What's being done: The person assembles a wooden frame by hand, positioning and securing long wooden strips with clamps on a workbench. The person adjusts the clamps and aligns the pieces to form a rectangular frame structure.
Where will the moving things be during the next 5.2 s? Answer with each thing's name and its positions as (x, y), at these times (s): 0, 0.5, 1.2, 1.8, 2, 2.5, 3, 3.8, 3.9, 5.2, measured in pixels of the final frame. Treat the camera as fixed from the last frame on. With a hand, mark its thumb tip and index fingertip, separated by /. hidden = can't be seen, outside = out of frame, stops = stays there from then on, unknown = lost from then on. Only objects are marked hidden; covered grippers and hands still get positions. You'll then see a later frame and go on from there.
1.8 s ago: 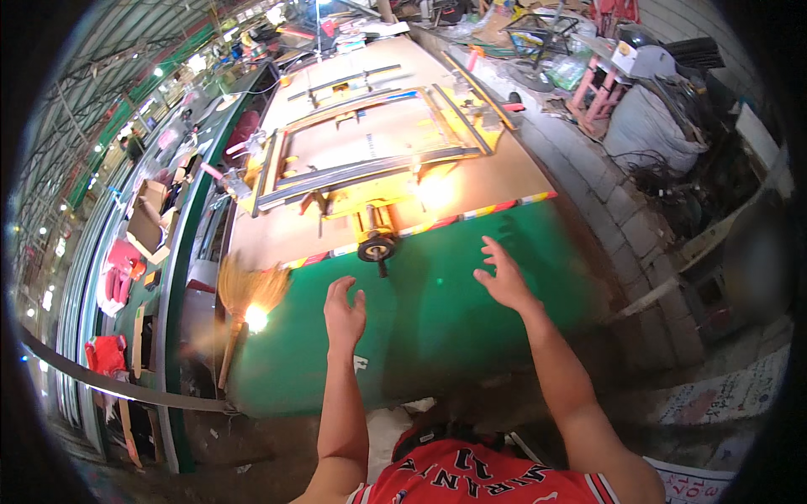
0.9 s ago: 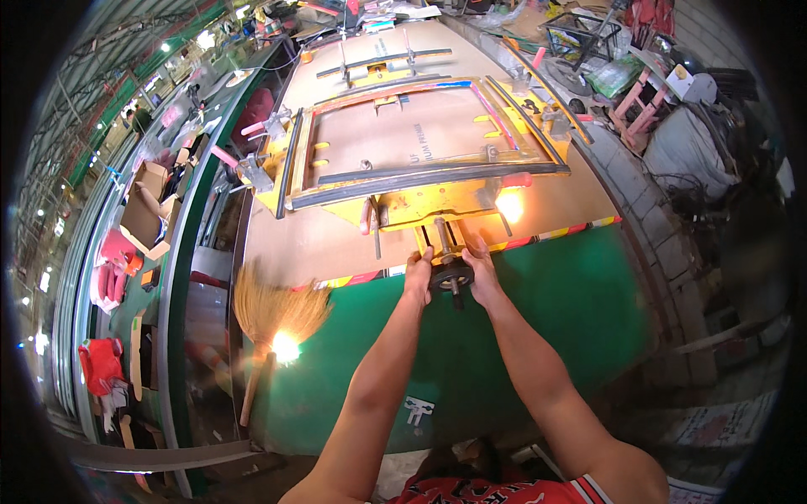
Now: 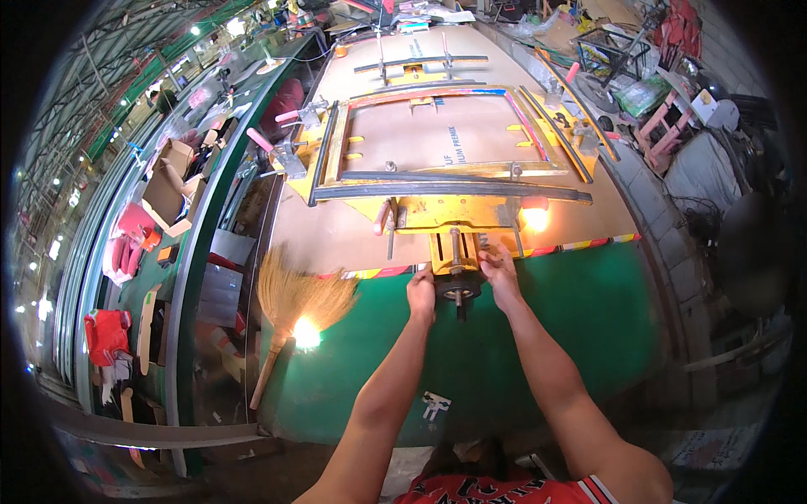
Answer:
left hand: (433, 272)/(431, 267) (437, 279)/(434, 263) (440, 275)/(444, 260) (442, 274)/(443, 256) (426, 254)/(424, 245) (392, 235)/(398, 233) (394, 239)/(401, 238) (380, 250)/(386, 249) (373, 258)/(379, 257) (459, 282)/(449, 269)
right hand: (481, 260)/(496, 244) (471, 269)/(492, 242) (478, 265)/(498, 235) (479, 263)/(498, 234) (494, 249)/(502, 226) (526, 216)/(523, 217) (519, 216)/(528, 211) (529, 231)/(525, 229) (529, 238)/(528, 236) (484, 272)/(498, 253)

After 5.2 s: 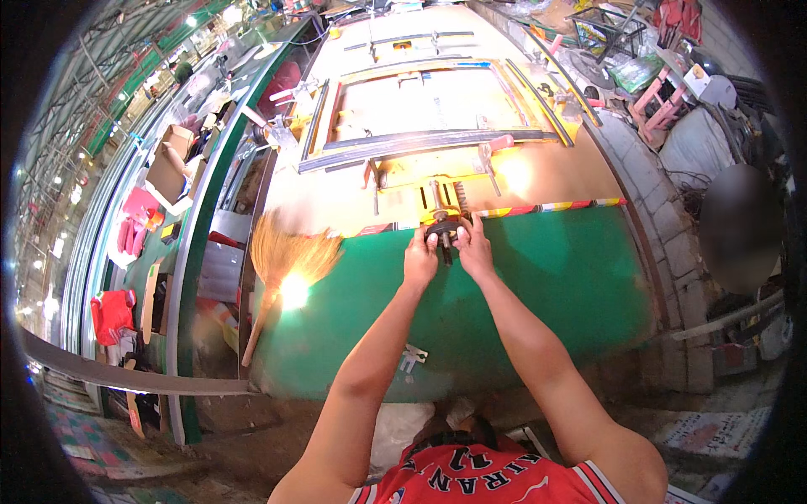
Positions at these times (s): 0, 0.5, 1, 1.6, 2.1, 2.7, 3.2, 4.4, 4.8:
long black and yellow strip: (422, 142) (427, 144) (432, 137) (476, 244) (568, 314) (623, 332) (618, 246) (653, 208) (622, 195)
left hand: (436, 236)/(428, 225) (418, 149)/(401, 142) (424, 134)/(411, 129) (498, 249)/(486, 240) (582, 325)/(578, 319) (614, 356)/(633, 335) (578, 230)/(585, 227) (719, 377)/(720, 361) (754, 335)/(755, 344)
right hand: (461, 228)/(476, 210) (470, 256)/(494, 234) (524, 290)/(547, 267) (567, 285)/(595, 254) (602, 360)/(615, 333) (636, 380)/(655, 357) (722, 321)/(726, 316) (662, 223)/(659, 202) (635, 209)/(625, 187)

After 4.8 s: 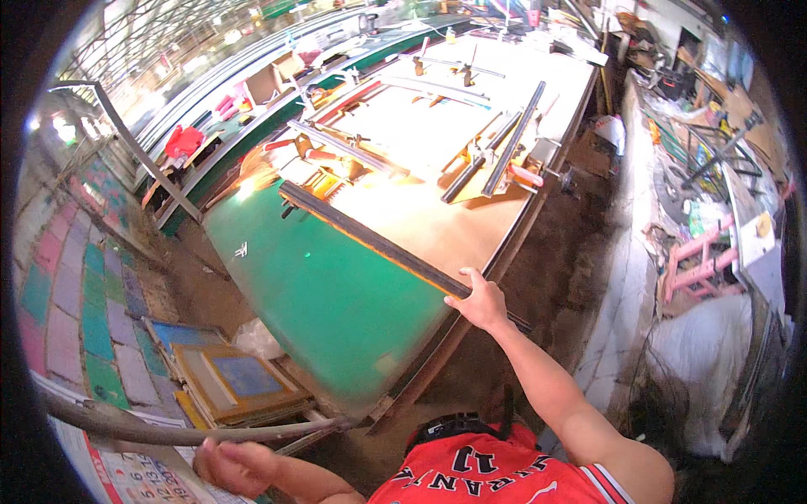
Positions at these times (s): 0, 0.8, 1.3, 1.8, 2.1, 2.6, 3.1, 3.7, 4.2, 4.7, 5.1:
long black and yellow strip: (397, 256) (527, 196) (522, 115) (531, 72) (530, 32) (457, 62) (408, 102) (398, 104) stops
left hand: (218, 447)/(203, 442) (495, 240)/(498, 213) (507, 176)/(489, 161) (509, 122)/(501, 100) (512, 118)/(507, 106) (524, 147)/(525, 140) (498, 173)/(497, 169) (463, 205)/(466, 209) (395, 215)/(396, 219) (393, 192)/(396, 194) (394, 181)/(401, 189)
right hand: (449, 301)/(465, 274) (538, 232)/(536, 205) (562, 138)/(549, 111) (573, 118)/(567, 99) (549, 84)/(546, 71) (454, 84)/(461, 82) (431, 123)/(418, 106) (436, 115)/(419, 101) (401, 126)/(391, 109) (349, 159)/(355, 132) (343, 163)/(348, 134)

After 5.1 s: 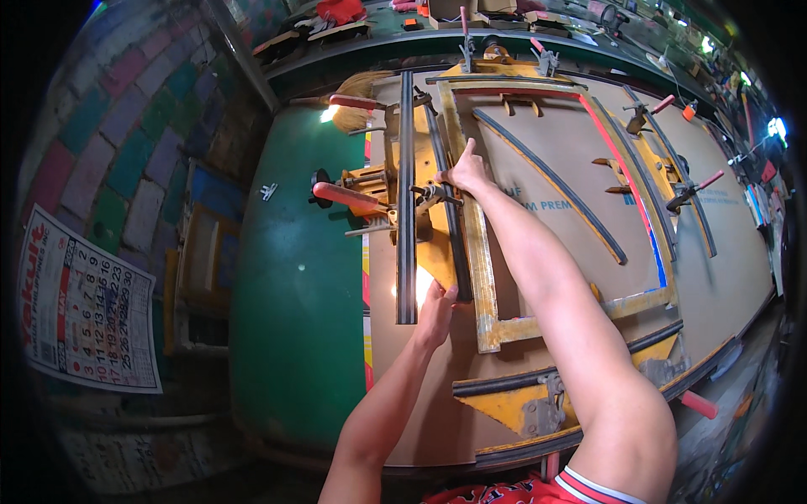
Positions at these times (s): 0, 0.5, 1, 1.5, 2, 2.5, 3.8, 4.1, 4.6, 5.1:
left hand: (454, 281)/(460, 289) (457, 294)/(459, 288) (351, 225)/(349, 214) (376, 233)/(384, 224) (402, 223)/(415, 226) (382, 231)/(402, 241) (383, 240)/(401, 245) stops
right hand: (437, 178)/(478, 140) (440, 179)/(478, 143) (439, 181)/(484, 149) (434, 185)/(481, 152) (433, 179)/(430, 166) (418, 171)/(408, 159) (491, 188)/(495, 167) (490, 195)/(497, 174) (495, 190)/(508, 172) (501, 182)/(509, 163)

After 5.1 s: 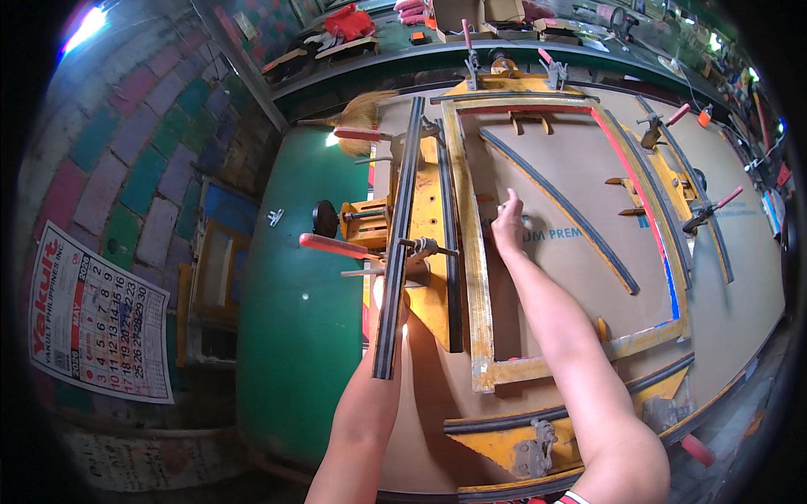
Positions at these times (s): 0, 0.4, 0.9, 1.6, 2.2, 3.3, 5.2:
left hand: (386, 270)/(400, 271) (386, 275)/(400, 275) (389, 275)/(400, 274) (404, 292)/(394, 286) (412, 292)/(409, 283) (436, 307)/(440, 315) (448, 316)/(441, 307)
right hand: (507, 207)/(514, 188) (441, 211)/(428, 184) (434, 216)/(420, 179) (432, 221)/(439, 215) (436, 219)/(440, 215) (471, 205)/(470, 184) (499, 234)/(501, 210)

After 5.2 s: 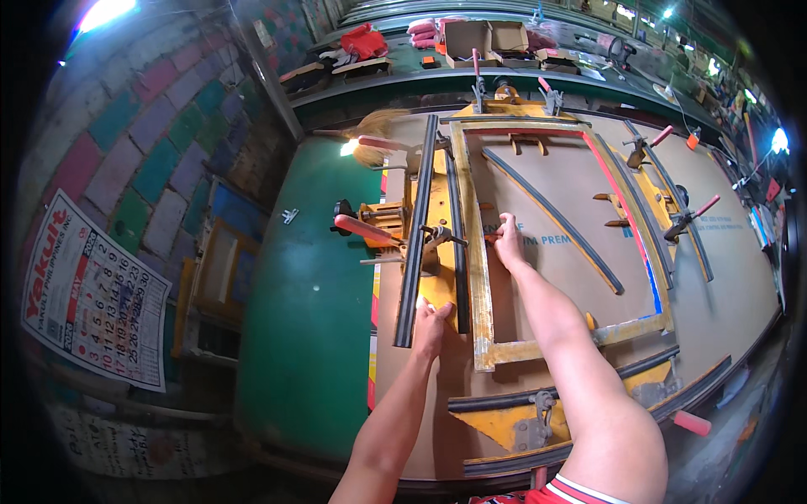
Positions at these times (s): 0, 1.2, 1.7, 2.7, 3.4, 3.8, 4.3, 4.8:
yellow clamp assembly with handwheel: (565, 416) (565, 416) (565, 416) (579, 391) (586, 391) stops
left hand: (451, 306)/(445, 299) (461, 377)/(456, 370) (406, 394)/(400, 383) (430, 364)/(430, 356) (454, 390)/(456, 383) (446, 389)/(447, 396) (454, 392)/(454, 397) (458, 390)/(461, 394)
right hand: (499, 237)/(502, 216) (711, 246)/(709, 221) (664, 359)/(662, 352) (653, 357)/(656, 339) (650, 361)/(644, 357) (650, 369)/(646, 358) (659, 367)/(651, 352) (656, 367)/(651, 350)

